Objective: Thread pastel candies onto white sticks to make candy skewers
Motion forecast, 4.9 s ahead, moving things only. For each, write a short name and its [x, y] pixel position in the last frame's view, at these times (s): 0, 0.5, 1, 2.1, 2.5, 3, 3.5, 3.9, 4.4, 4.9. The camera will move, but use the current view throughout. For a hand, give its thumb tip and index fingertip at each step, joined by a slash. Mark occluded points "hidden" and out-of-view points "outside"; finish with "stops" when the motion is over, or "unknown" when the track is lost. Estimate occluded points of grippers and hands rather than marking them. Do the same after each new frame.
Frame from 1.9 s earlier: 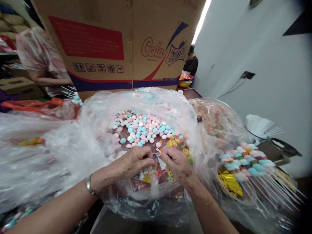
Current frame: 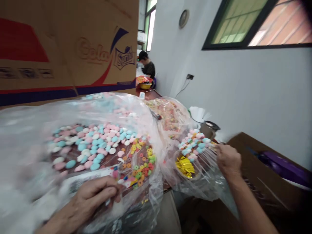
clear printed candy wrapper: [107, 195] [98, 204] [94, 205] [94, 205] [88, 209] [102, 208] [110, 187] [111, 182] [108, 192] [100, 206]
pastel candy skewer with pink tip: hidden [147, 171] [142, 175] [132, 182] [124, 180] [104, 208] [112, 183] [110, 184] [108, 192] [103, 203]
left hand: [119, 187]/[118, 200] [110, 192]/[110, 201] [105, 192]/[104, 203] [107, 190]/[103, 197] [109, 196]/[107, 201] [127, 198]/[126, 195] [124, 160]/[115, 176] [122, 158]/[116, 173] [121, 167]/[117, 176] [121, 181]/[126, 193]
right hand: [218, 146]/[216, 152] [179, 167]/[173, 166] [175, 169]/[168, 169] [160, 167]/[162, 178] [154, 164]/[155, 174] [128, 179]/[134, 185] [135, 155]/[132, 162] [128, 160]/[126, 146] [119, 170]/[127, 172] [128, 172]/[123, 179]

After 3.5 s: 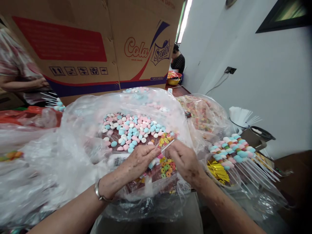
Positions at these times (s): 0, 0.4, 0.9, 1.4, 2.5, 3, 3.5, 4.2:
clear printed candy wrapper: [149, 169] [150, 165] [148, 172] [143, 182] [150, 173] [148, 176] [163, 191] hidden
pastel candy skewer with pink tip: [150, 166] [149, 167] [148, 172] [145, 180] [150, 172] [150, 175] [164, 189] hidden
left hand: [162, 150]/[153, 161] [159, 147]/[153, 159] [161, 154]/[155, 161] [160, 167]/[163, 178] [158, 161]/[154, 170] [158, 164]/[155, 173] [172, 175]/[169, 181] [161, 172]/[160, 174]
right hand: [171, 147]/[167, 153] [165, 150]/[163, 138] [155, 157]/[161, 161] [163, 161]/[159, 166] [215, 165]/[213, 169] [220, 164]/[217, 165] [181, 167]/[179, 175] [166, 173]/[160, 174]

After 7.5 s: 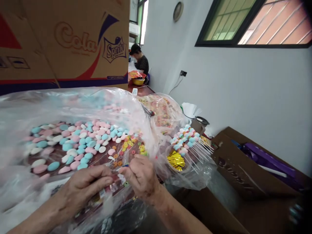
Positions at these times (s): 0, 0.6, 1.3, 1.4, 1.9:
clear printed candy wrapper: [106, 185] [111, 189] [90, 196] [89, 195] [81, 207]
pastel candy skewer with blue tip: hidden hidden [144, 161] [141, 164] [125, 179]
left hand: [113, 177]/[106, 188] [115, 180]/[112, 190] [103, 180]/[103, 187] [100, 182]/[101, 188] [104, 200]/[102, 204]
right hand: [120, 169]/[132, 181] [191, 156]/[190, 161] [169, 163]/[164, 162] [167, 163]/[161, 163] [153, 166]/[148, 168]

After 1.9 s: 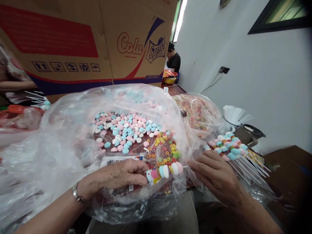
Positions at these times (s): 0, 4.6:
pastel candy skewer with blue tip: [165, 172] [144, 176]
left hand: [149, 183]/[146, 186] [140, 195]/[140, 190]
right hand: [196, 168]/[188, 168] [170, 167]/[171, 179]

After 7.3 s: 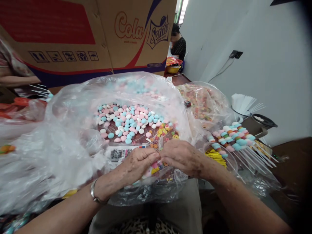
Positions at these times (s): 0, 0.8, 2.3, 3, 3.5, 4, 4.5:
clear printed candy wrapper: [152, 169] [147, 171] hidden [105, 146] [106, 156] [148, 175] [149, 175]
pastel candy skewer with blue tip: [149, 171] [147, 171] hidden [105, 146] [106, 156] [148, 175] [149, 175]
gold twist tie: hidden hidden hidden hidden [218, 146] [160, 155] [158, 154]
left hand: [161, 154]/[155, 167] [160, 149]/[154, 155] unknown
right hand: [163, 159]/[164, 164] [157, 152]/[161, 155] [162, 168]/[167, 176] unknown

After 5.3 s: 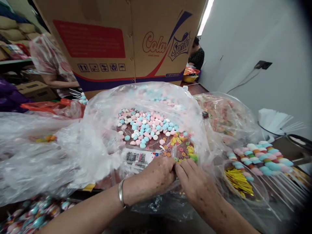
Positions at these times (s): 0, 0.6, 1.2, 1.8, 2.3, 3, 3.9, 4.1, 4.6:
clear printed candy wrapper: [166, 168] [168, 157] [165, 147] hidden hidden hidden hidden hidden hidden
pastel candy skewer with blue tip: [165, 169] [167, 158] [165, 147] hidden hidden hidden hidden hidden hidden
clear printed candy wrapper: [139, 159] [139, 159] [140, 161] [141, 162] [142, 161] [148, 163] [154, 167] [156, 169] [152, 171]
left hand: [172, 172]/[174, 180] [164, 145]/[167, 151] [163, 143]/[166, 149] unknown
right hand: [181, 172]/[175, 173] [175, 153]/[175, 160] [161, 167]/[158, 173] [160, 154]/[157, 153] [157, 148]/[156, 154] [158, 152]/[162, 157] [165, 156]/[168, 164] [166, 157]/[168, 165] [168, 156]/[172, 167]

